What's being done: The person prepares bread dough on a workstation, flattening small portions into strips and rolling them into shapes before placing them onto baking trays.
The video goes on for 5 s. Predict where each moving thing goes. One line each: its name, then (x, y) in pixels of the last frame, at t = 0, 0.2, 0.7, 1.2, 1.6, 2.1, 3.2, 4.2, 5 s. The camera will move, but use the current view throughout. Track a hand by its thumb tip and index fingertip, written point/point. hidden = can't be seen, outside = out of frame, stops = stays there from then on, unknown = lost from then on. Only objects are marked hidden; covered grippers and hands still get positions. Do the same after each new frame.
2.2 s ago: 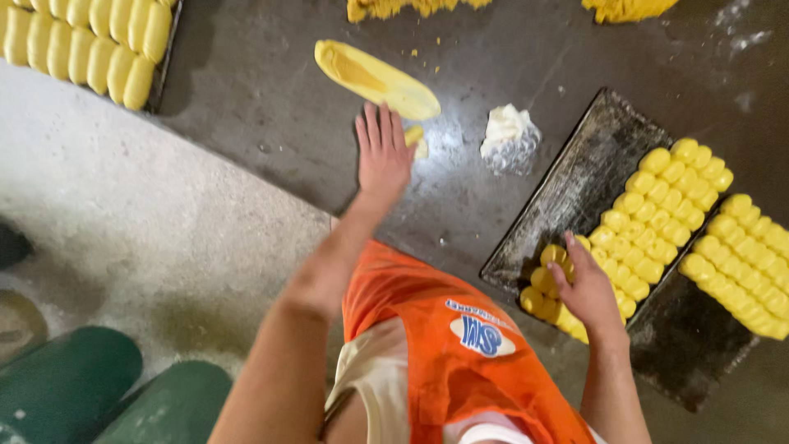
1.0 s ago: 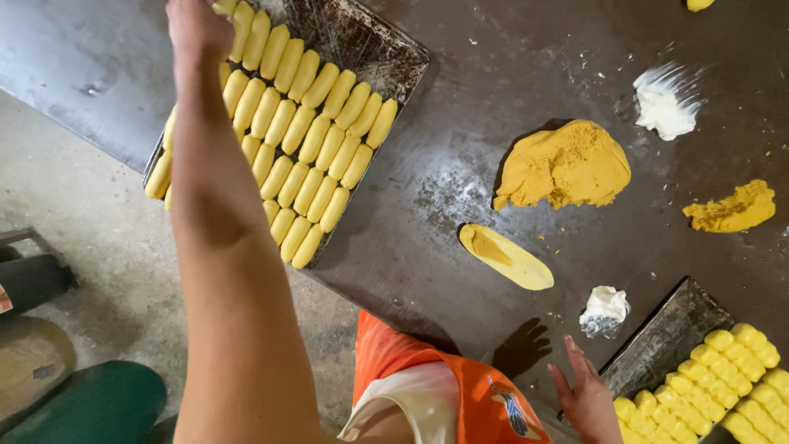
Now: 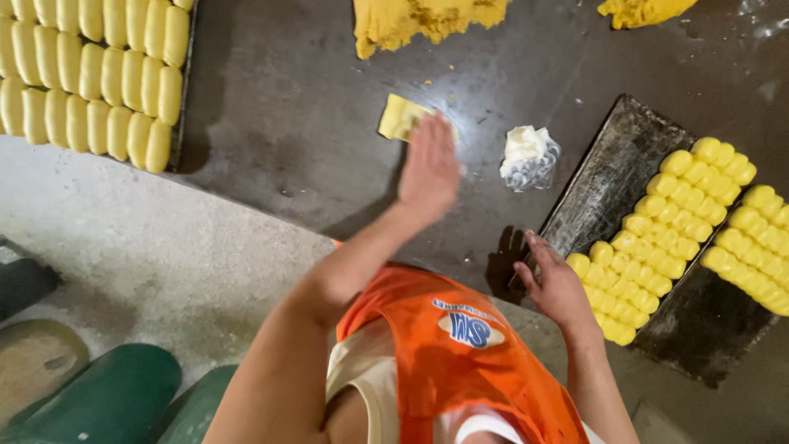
yellow dough piece: (404, 120) (423, 132) (458, 135) (487, 137) outside outside stops
yellow dough piece: hidden hidden hidden hidden hidden hidden (626, 141) (466, 136) (443, 131)
left hand: (453, 167)/(434, 126) (402, 122)/(370, 90) (480, 141)/(459, 106) (482, 144)/(471, 115) outside (493, 66)/(499, 14) (620, 148)/(623, 129) (458, 134)/(451, 126) (374, 108)/(355, 94)
right hand: (520, 274)/(531, 241) (559, 286)/(571, 255) (563, 284)/(574, 254) (554, 282)/(563, 251) (519, 270)/(528, 236) (571, 282)/(593, 257) (614, 242)/(651, 218) (424, 184)/(470, 146) (370, 170)/(409, 111)

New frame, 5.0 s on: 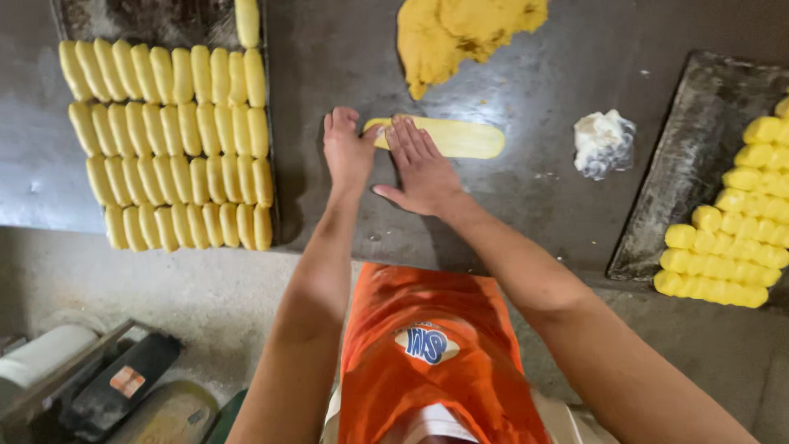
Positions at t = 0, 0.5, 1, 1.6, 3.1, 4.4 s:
yellow dough piece: (436, 137) (424, 112) stops
yellow dough piece: hidden hidden hidden (498, 139) (451, 155) (421, 141)
left hand: (370, 130)/(350, 122) (550, 119)/(558, 86) (706, 147)/(711, 119) (506, 141)/(501, 129) (399, 145)/(395, 136) (631, 184)/(634, 174)
right hand: (376, 188)/(401, 125) (581, 208)/(616, 180) (708, 257)/(678, 258) (564, 167)/(592, 131) (388, 204)/(420, 145) (654, 225)/(693, 202)

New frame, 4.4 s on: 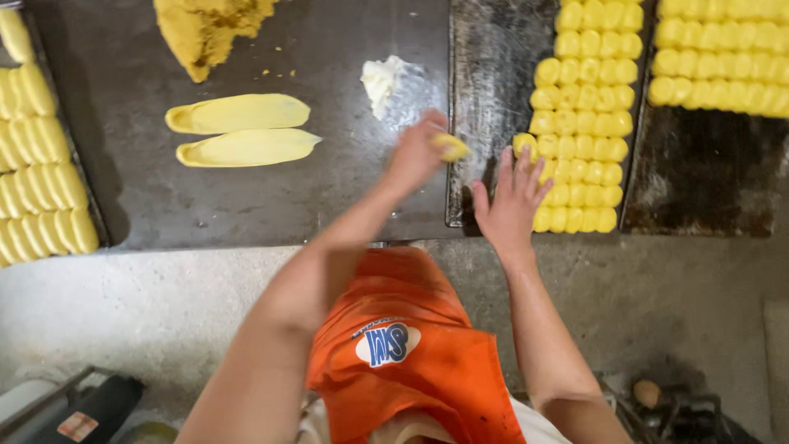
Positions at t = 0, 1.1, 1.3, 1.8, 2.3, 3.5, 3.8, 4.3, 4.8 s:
yellow dough piece: (449, 148) (256, 193) (253, 199) (225, 192) (206, 208) stops
left hand: (448, 149)/(448, 138) (278, 185)/(274, 178) (261, 188)/(261, 181) (208, 189)/(202, 184) (306, 181)/(298, 159) (273, 219)/(270, 207) (271, 214)/(274, 208) (258, 214)/(256, 206) (222, 222)/(215, 215)
right hand: (475, 185)/(508, 152) (268, 236)/(283, 186) (267, 235)/(289, 180) (222, 240)/(226, 182) (379, 209)/(397, 177) (331, 161)/(348, 118) (260, 250)/(266, 211) (279, 273)/(279, 216) (252, 268)/(255, 213)

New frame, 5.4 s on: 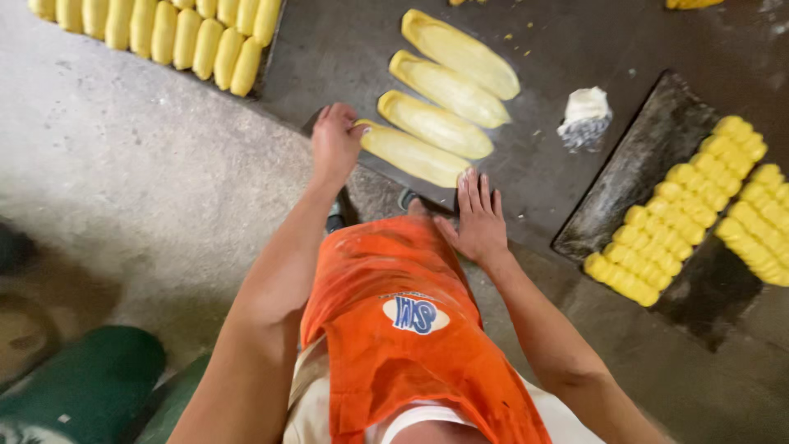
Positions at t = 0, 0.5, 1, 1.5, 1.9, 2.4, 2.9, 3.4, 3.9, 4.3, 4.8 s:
yellow dough piece: (414, 154) (408, 169) (409, 161) (391, 154) (384, 151) (381, 153) (394, 160) (384, 170) (376, 167) (352, 144) (352, 144)
left hand: (364, 128)/(352, 117) (345, 144)/(337, 135) (344, 141)/(335, 138) (338, 129)/(331, 128) (342, 128)/(332, 127) (340, 129)/(332, 127) (344, 134)/(335, 133) (341, 134)/(334, 133) (344, 134)/(338, 130) (358, 165)/(360, 125) (314, 169)/(286, 134)
right hand: (438, 215)/(469, 173) (514, 26)/outside (515, 9)/outside (439, 104)/(436, 58) (432, 68)/(419, 60) (418, 133)/(411, 87) (505, 32)/outside (394, 142)/(387, 113) (408, 146)/(397, 135) (408, 195)/(401, 154) (418, 169)/(411, 135)

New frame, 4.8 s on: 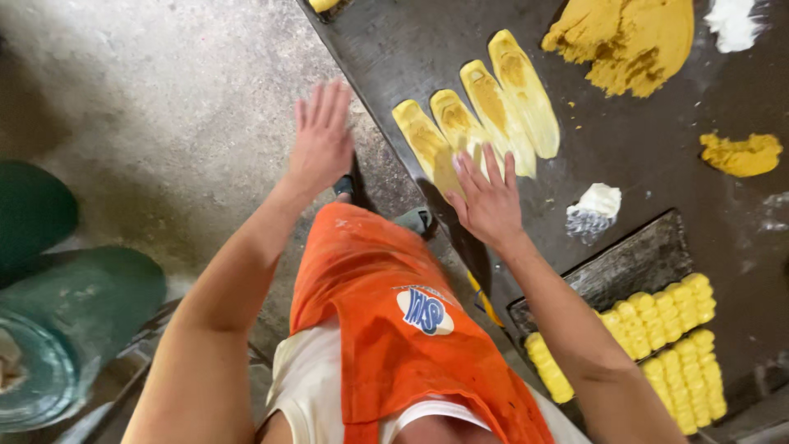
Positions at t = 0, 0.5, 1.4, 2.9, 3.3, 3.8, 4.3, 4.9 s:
yellow dough piece: (460, 127) (460, 127) (460, 127) (460, 127) (460, 127) (478, 143) (455, 135) (497, 13)
yellow dough piece: (427, 146) (427, 146) (423, 148) outside outside hidden hidden hidden
left hand: (348, 136)/(342, 87) (357, 146)/(350, 110) (445, 190)/(439, 147) outside outside (446, 139)/(436, 88) (470, 203)/(471, 159) (473, 176)/(477, 135)
right hand: (446, 192)/(456, 159) (440, 192)/(453, 152) (493, 257)/(519, 223) (568, 291)/(598, 293) (539, 313)/(565, 316) (566, 301)/(601, 298) (559, 294)/(596, 283) (555, 297)/(588, 286)

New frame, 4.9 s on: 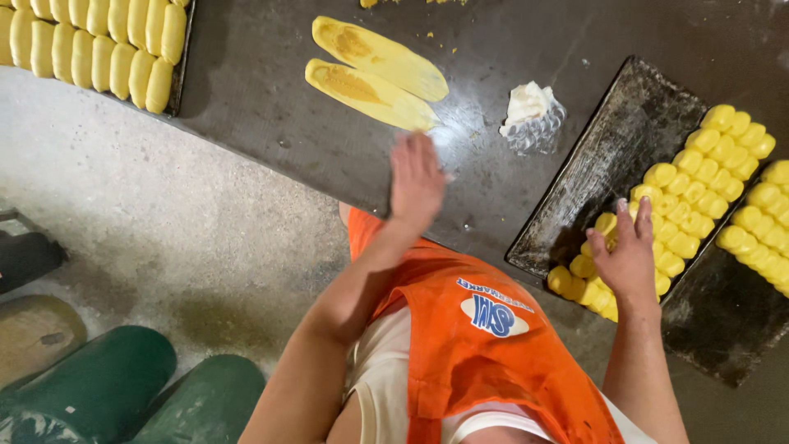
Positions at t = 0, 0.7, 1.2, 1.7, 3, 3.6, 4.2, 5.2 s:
yellow dough piece: (380, 58) (380, 58) (380, 58) (380, 58) (380, 58) (380, 58) (491, 102) hidden
yellow dough piece: (371, 95) (371, 95) (371, 95) (411, 91) outside hidden hidden hidden
yellow dough piece: (361, 58) outside hidden hidden hidden hidden hidden hidden
left hand: (439, 166)/(418, 131) outside unknown
right hand: (593, 231)/(624, 201) (598, 219)/(631, 193) (633, 254)/(666, 237) (616, 242)/(646, 217) (611, 238)/(642, 212) (591, 232)/(619, 207) (612, 256)/(637, 230) (642, 275)/(666, 253)

